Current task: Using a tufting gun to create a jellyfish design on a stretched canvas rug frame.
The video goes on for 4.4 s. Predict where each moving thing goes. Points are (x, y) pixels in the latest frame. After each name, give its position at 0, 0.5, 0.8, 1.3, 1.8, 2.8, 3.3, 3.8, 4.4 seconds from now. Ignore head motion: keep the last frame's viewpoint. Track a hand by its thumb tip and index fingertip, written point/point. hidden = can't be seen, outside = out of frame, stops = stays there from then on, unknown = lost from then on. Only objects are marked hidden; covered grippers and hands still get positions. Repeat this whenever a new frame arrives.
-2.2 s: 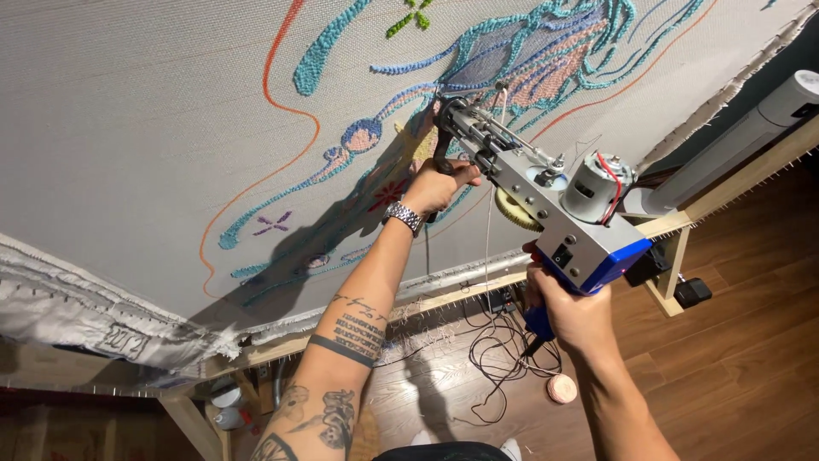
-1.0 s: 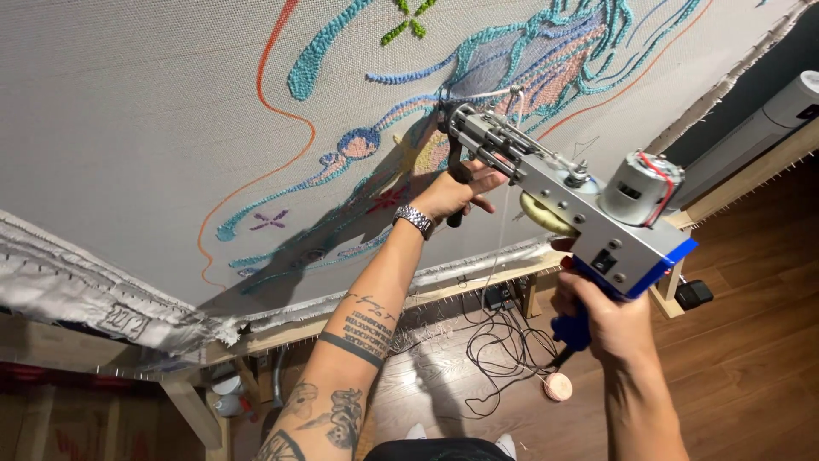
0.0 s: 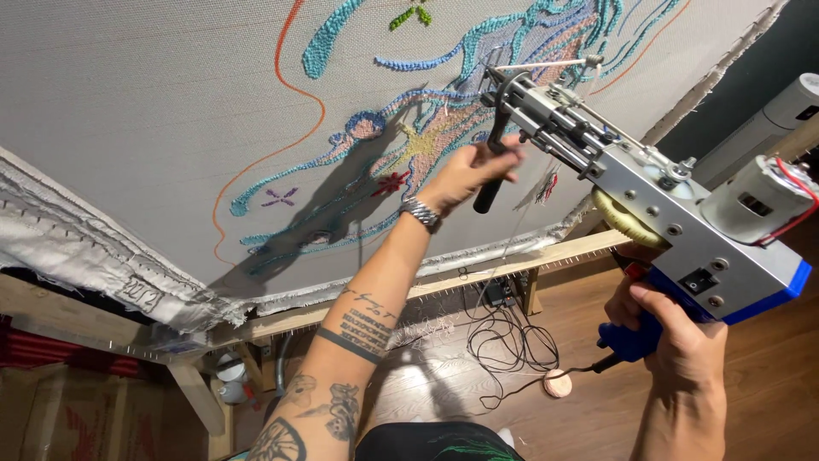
silver and blue tufting gun: (653, 211) (649, 222) (643, 224) (625, 224) (619, 223) (618, 221) (620, 219) stops
left hand: (511, 161)/(520, 146) (444, 114)/(454, 117) (469, 186)/(475, 162) (515, 196)/(521, 205) (503, 199)/(514, 203) (500, 201)/(512, 199) (505, 199)/(516, 202) (511, 201)/(519, 211) (511, 201)/(517, 211)
right hand: (642, 291)/(642, 270) (639, 302)/(641, 278) (633, 303)/(627, 285) (622, 304)/(604, 265) (623, 308)/(602, 278) (627, 307)/(610, 283) (625, 303)/(608, 277) stops

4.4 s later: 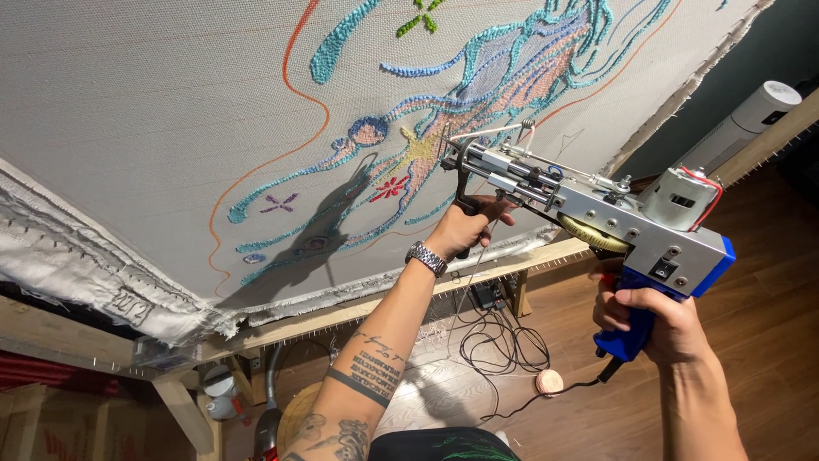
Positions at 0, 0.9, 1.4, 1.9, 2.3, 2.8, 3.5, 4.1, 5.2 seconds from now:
silver and blue tufting gun: (617, 218) (620, 221) (626, 223) (608, 210) (596, 208) (593, 206) (556, 192) (530, 198) (601, 204)
left hand: (506, 204)/(512, 214) (506, 220)/(517, 222) (507, 229)/(506, 238) (523, 197)/(512, 189) (518, 194)/(509, 196) (516, 190)/(504, 188) (492, 173)/(486, 175) (468, 162)/(461, 157) (512, 184)/(523, 187)
right hand: (624, 299)/(599, 273) (629, 301)/(604, 270) (639, 305)/(621, 268) (616, 294)/(604, 272) (610, 292)/(600, 260) (603, 285)/(587, 251) (564, 262)/(564, 249) (519, 261)/(529, 262) (614, 293)/(604, 263)

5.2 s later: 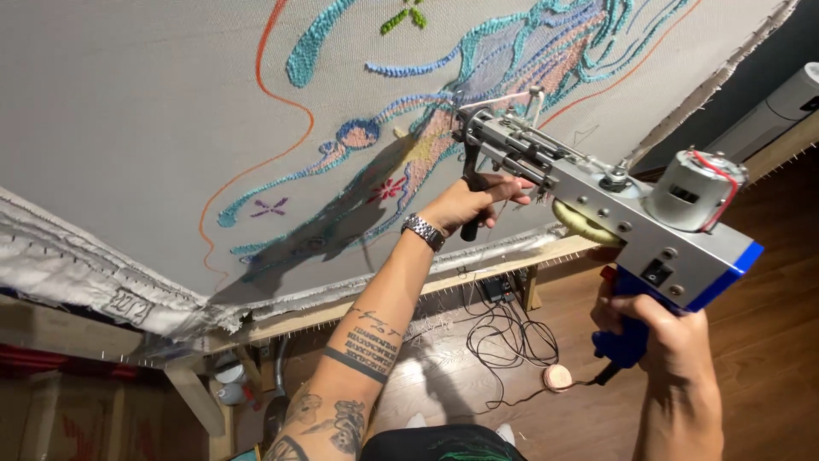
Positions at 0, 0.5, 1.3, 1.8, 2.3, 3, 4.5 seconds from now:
silver and blue tufting gun: (612, 209) (647, 229) (623, 222) (618, 218) (619, 221) (622, 220) (555, 201)
left hand: (516, 185)/(529, 187) (538, 200)/(538, 207) (527, 205)/(525, 209) (521, 205)/(524, 205) (523, 203)/(521, 207) (523, 196)/(523, 204) (497, 166)/(489, 172)
right hand: (623, 305)/(613, 272) (651, 330)/(640, 288) (636, 318)/(628, 292) (630, 312)/(619, 280) (627, 312)/(602, 275) (631, 310)/(623, 281) (556, 275)/(553, 261)

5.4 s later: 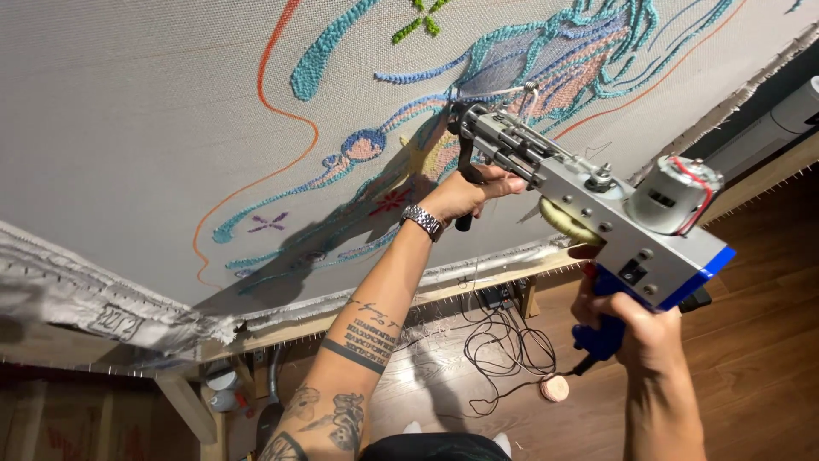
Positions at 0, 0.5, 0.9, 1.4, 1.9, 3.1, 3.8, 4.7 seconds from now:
silver and blue tufting gun: (595, 211) (648, 245) (674, 254) (682, 262) (646, 259) (644, 254) (646, 257) (646, 269)
left hand: (518, 184)/(518, 189) (537, 210)/(546, 215) (547, 212)/(553, 217) (553, 221)/(543, 233) (536, 231)/(533, 234) (533, 226)/(537, 225) (537, 235)/(539, 231) (530, 237)/(537, 243)
right hand: (604, 303)/(594, 261) (660, 357)/(644, 306) (676, 376)/(660, 320) (685, 385)/(658, 324) (655, 363)/(631, 311) (656, 358)/(642, 299) (662, 363)/(640, 305) (666, 342)/(646, 288)

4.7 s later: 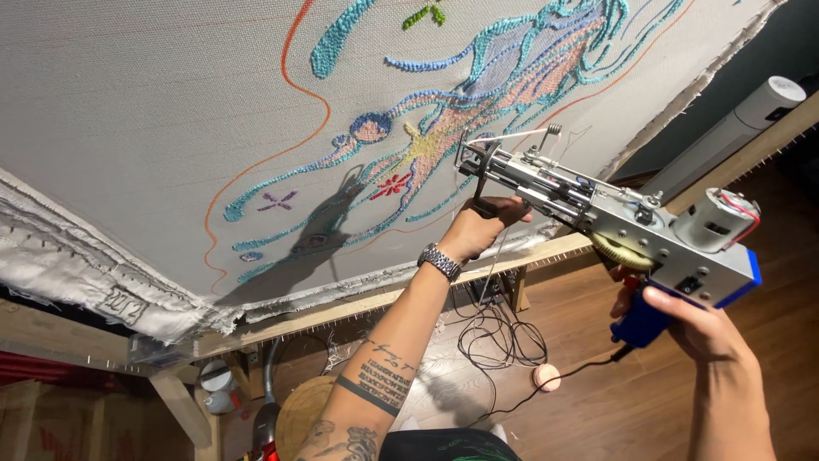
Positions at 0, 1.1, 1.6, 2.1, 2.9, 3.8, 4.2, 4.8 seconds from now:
silver and blue tufting gun: (630, 233) (626, 242) (615, 258) (605, 239) (585, 225) (577, 213) (548, 205) (549, 201)
left hand: (523, 209)/(529, 216) (528, 255)/(528, 254) (526, 262)/(505, 278) (512, 213)/(491, 239) (488, 186)/(453, 205) (478, 182)/(452, 197) (474, 164)/(451, 184) (471, 148)/(443, 175)
right hand: (650, 299)/(630, 254) (643, 292)/(632, 271) (630, 297)/(629, 252) (616, 300)/(615, 280) (582, 283)/(585, 270) (570, 273)/(571, 284) (532, 258)/(538, 263) (535, 263)/(537, 275)

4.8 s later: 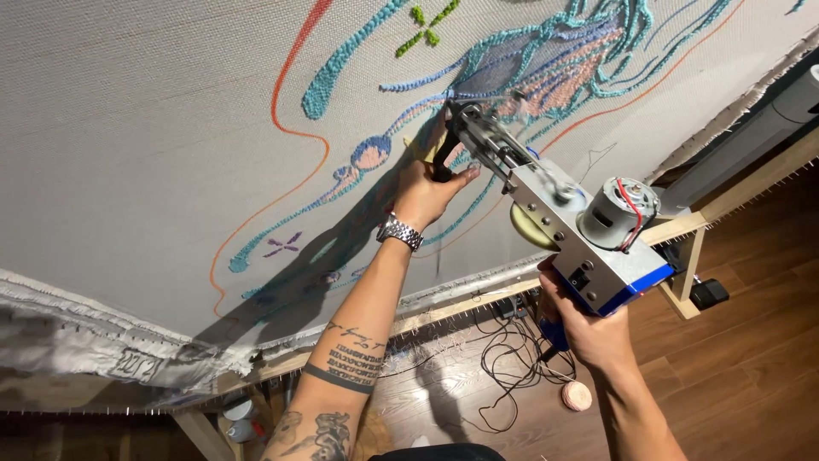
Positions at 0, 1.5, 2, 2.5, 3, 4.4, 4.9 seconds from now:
silver and blue tufting gun: (553, 220) (669, 259) (703, 281) (680, 278) (649, 276) (646, 258) (642, 258)
left hand: (470, 168)/(443, 196) (547, 209)/(548, 205) (461, 139)/(449, 136) (462, 184)/(463, 186) (509, 224)/(518, 198) (517, 232)/(526, 230) (519, 235)/(523, 238)
right hand: (540, 286)/(543, 299) (653, 340)/(656, 319) (677, 365)/(684, 339) (662, 359)/(674, 332) (642, 353)/(647, 336) (646, 345)/(620, 300) (637, 341)/(618, 303)

